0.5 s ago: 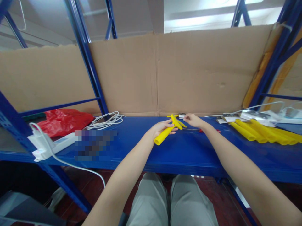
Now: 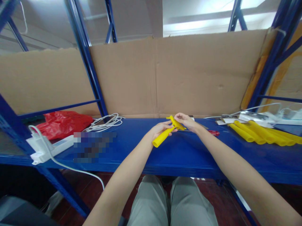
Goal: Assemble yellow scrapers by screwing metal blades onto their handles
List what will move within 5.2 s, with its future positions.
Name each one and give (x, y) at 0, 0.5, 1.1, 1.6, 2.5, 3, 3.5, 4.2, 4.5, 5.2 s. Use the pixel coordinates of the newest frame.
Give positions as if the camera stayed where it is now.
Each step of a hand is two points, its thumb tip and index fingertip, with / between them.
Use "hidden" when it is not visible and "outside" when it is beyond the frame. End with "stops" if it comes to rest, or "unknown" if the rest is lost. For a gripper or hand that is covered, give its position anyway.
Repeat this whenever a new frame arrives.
red-handled screwdriver: (206, 132) (206, 132) (206, 132) (206, 132) (206, 132) (206, 132) (206, 132) (202, 133) (201, 132) (199, 124)
left hand: (174, 127)/(176, 120) (173, 127)/(175, 119) (174, 127)/(176, 120) (173, 128)/(176, 120) (173, 127)/(175, 119) (174, 126)/(175, 118) (168, 123)/(166, 115) (166, 127)/(163, 118) stops
right hand: (173, 118)/(176, 119) (173, 119)/(175, 120) (173, 120)/(174, 121) (175, 120)/(175, 121) (173, 121)/(173, 119) (173, 119)/(173, 118) (175, 116)/(175, 112) (199, 130)/(198, 129) (200, 135)/(200, 134) (199, 126)/(198, 126)

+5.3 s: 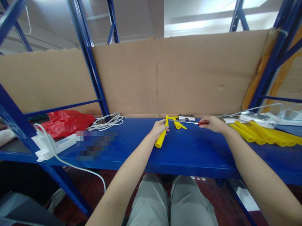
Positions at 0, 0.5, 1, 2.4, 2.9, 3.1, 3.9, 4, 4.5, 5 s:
red-handled screwdriver: (200, 124) (200, 123) (200, 123) (198, 118) (196, 120) (195, 121) (193, 122) stops
left hand: (169, 128)/(166, 118) (169, 128)/(166, 118) (169, 128)/(167, 119) (167, 126)/(167, 119) (164, 127)/(162, 118) (164, 127)/(161, 118) (163, 126)/(159, 118) stops
right hand: (199, 125)/(199, 126) (199, 125)/(199, 125) (200, 125)/(199, 125) (200, 118)/(199, 120) (196, 121)/(194, 119) (195, 123)/(194, 121) (195, 126)/(194, 121) (196, 125)/(194, 122) (193, 122)/(194, 119) (197, 116)/(200, 114)

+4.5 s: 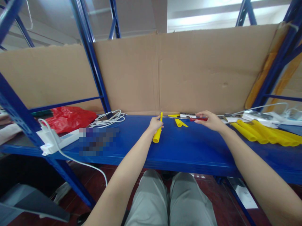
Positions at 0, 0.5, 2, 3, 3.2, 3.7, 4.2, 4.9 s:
red-handled screwdriver: (194, 119) (194, 118) (194, 117) (194, 119) (195, 117) (195, 115) (197, 116) (195, 113)
right hand: (194, 120)/(196, 117) (199, 114)/(201, 112) (197, 112)/(201, 114) (197, 114)/(204, 119) (199, 114)/(205, 117) (202, 108)/(206, 117) (207, 105)/(209, 116) (203, 109)/(204, 114)

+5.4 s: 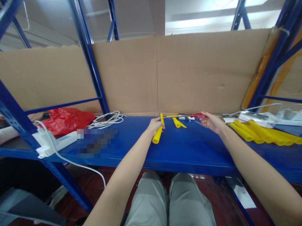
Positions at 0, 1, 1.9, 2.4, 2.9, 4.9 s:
right hand: (200, 113)/(201, 115) (200, 111)/(204, 115) (200, 108)/(202, 116) (198, 111)/(203, 111) (198, 113)/(202, 115) (194, 117)/(200, 123)

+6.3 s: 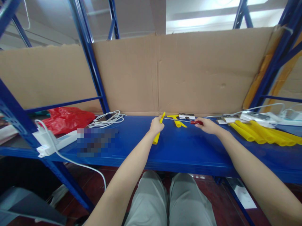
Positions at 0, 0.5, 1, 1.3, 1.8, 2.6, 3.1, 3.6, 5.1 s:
red-handled screwdriver: (193, 122) (204, 122) (211, 126) (211, 130) stops
black and white packaging card: (187, 117) (187, 117) (187, 117) (187, 117) (187, 117) (187, 117) (187, 117) (186, 116) (179, 106)
left hand: (161, 124)/(163, 115) (162, 129)/(163, 122) (165, 130)/(164, 122) (165, 130)/(164, 122) (164, 133)/(166, 123) (162, 122)/(161, 117) (163, 123)/(164, 117) (163, 123)/(164, 117) (165, 127)/(162, 126)
right hand: (195, 124)/(193, 124) (206, 124)/(206, 124) (214, 128)/(214, 130) (213, 132)/(214, 133) (209, 128)/(209, 124) (208, 127)/(208, 125) (200, 116)/(201, 120) (187, 117)/(194, 115) (184, 110)/(186, 111)

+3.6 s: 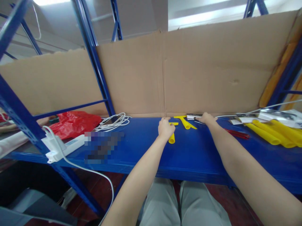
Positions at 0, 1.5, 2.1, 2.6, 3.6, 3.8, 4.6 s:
yellow scraper handle: (172, 132) (171, 132) (170, 129) (164, 123) (174, 124) (177, 125) (181, 128)
black and white packaging card: (194, 117) (189, 106) (183, 109) (180, 114) (173, 120) stops
left hand: (170, 124)/(171, 118) (173, 128)/(169, 128) (173, 126)/(172, 127) (163, 119)/(165, 119) unknown
right hand: (195, 117)/(203, 115) (193, 110)/(195, 111) (189, 111)/(190, 112) (189, 111)/(189, 112) (180, 117)/(179, 119) (180, 118)/(179, 119) (182, 117)/(182, 118)

